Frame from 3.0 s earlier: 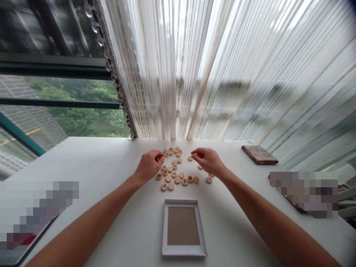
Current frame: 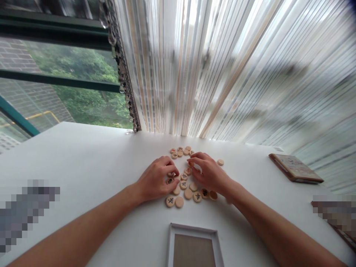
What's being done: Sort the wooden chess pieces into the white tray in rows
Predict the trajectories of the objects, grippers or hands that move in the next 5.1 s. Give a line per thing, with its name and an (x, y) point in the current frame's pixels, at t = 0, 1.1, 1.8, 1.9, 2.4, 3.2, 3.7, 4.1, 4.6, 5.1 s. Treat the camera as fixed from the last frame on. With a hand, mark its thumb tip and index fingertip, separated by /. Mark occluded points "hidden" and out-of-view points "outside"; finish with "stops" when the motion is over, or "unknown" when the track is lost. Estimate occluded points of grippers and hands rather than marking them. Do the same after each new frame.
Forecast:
left hand: (178, 179)/(179, 178) (178, 169)/(175, 175) (174, 174)/(174, 179) (173, 173)/(174, 177) (172, 169)/(174, 174) (179, 154)/(179, 152) (183, 157)/(181, 157) (183, 154)/(184, 154) (183, 154)/(184, 155) (184, 156)/(185, 157)
right hand: (193, 168)/(186, 165) (199, 159)/(200, 164) (213, 165)/(215, 167) (220, 155)/(219, 155) (217, 161)/(215, 163) (193, 154)/(187, 152) (188, 157)/(186, 158) (189, 153)/(188, 157) (189, 151)/(184, 149) (191, 150)/(188, 152)

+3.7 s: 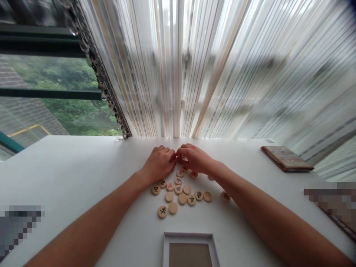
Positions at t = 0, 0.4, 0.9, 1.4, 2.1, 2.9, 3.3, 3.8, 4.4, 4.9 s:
wooden chess piece with red general character: hidden hidden hidden hidden (186, 158) (189, 217) (191, 224) (190, 230) (189, 233) (189, 226)
left hand: (176, 159)/(174, 160) (176, 156)/(177, 157) (175, 157)/(177, 157) (176, 159)/(178, 159) (191, 160)/(186, 162) (193, 222)/(192, 218) (192, 227)/(192, 222) (195, 242)/(197, 226) (194, 255)/(197, 224) (192, 236)/(198, 226)
right hand: (181, 159)/(179, 160) (182, 155)/(181, 159) (182, 153)/(177, 151) (183, 151)/(181, 153) (188, 153)/(185, 159) (189, 224)/(186, 217) (188, 239)/(188, 224) (187, 238)/(184, 224) (187, 244)/(181, 232) (190, 243)/(184, 226)

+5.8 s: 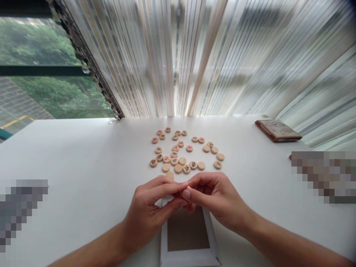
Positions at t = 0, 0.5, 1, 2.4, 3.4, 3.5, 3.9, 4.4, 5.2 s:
wooden chess piece with red general character: (185, 192) (182, 190) (181, 185) (185, 198) (183, 199) (182, 200) (183, 199) (180, 194) (173, 207)
left hand: (184, 198)/(193, 185) (182, 196)/(188, 182) (177, 190)/(182, 181) (185, 203)/(188, 192) (186, 205)/(186, 194) (186, 207)/(186, 194) (187, 210)/(186, 194) (175, 193)/(179, 194) (163, 180)/(171, 178)
right hand: (181, 200)/(181, 195) (183, 196)/(174, 189) (184, 193)/(182, 180) (174, 218)/(182, 202) (177, 214)/(184, 205) (177, 214)/(184, 205) (179, 215)/(183, 201) (184, 201)/(176, 194) (173, 210)/(176, 210)

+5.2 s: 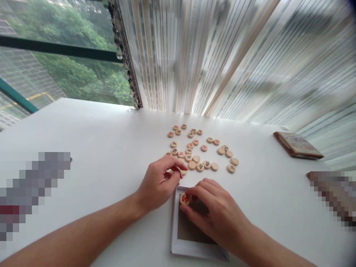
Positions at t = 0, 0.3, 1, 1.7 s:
left hand: (179, 172)/(187, 172) (178, 173)/(188, 174) (179, 173)/(189, 173) (169, 159)/(177, 161)
right hand: (184, 201)/(188, 202) (182, 201)/(184, 202) (183, 199)/(182, 201) (190, 196)/(189, 199)

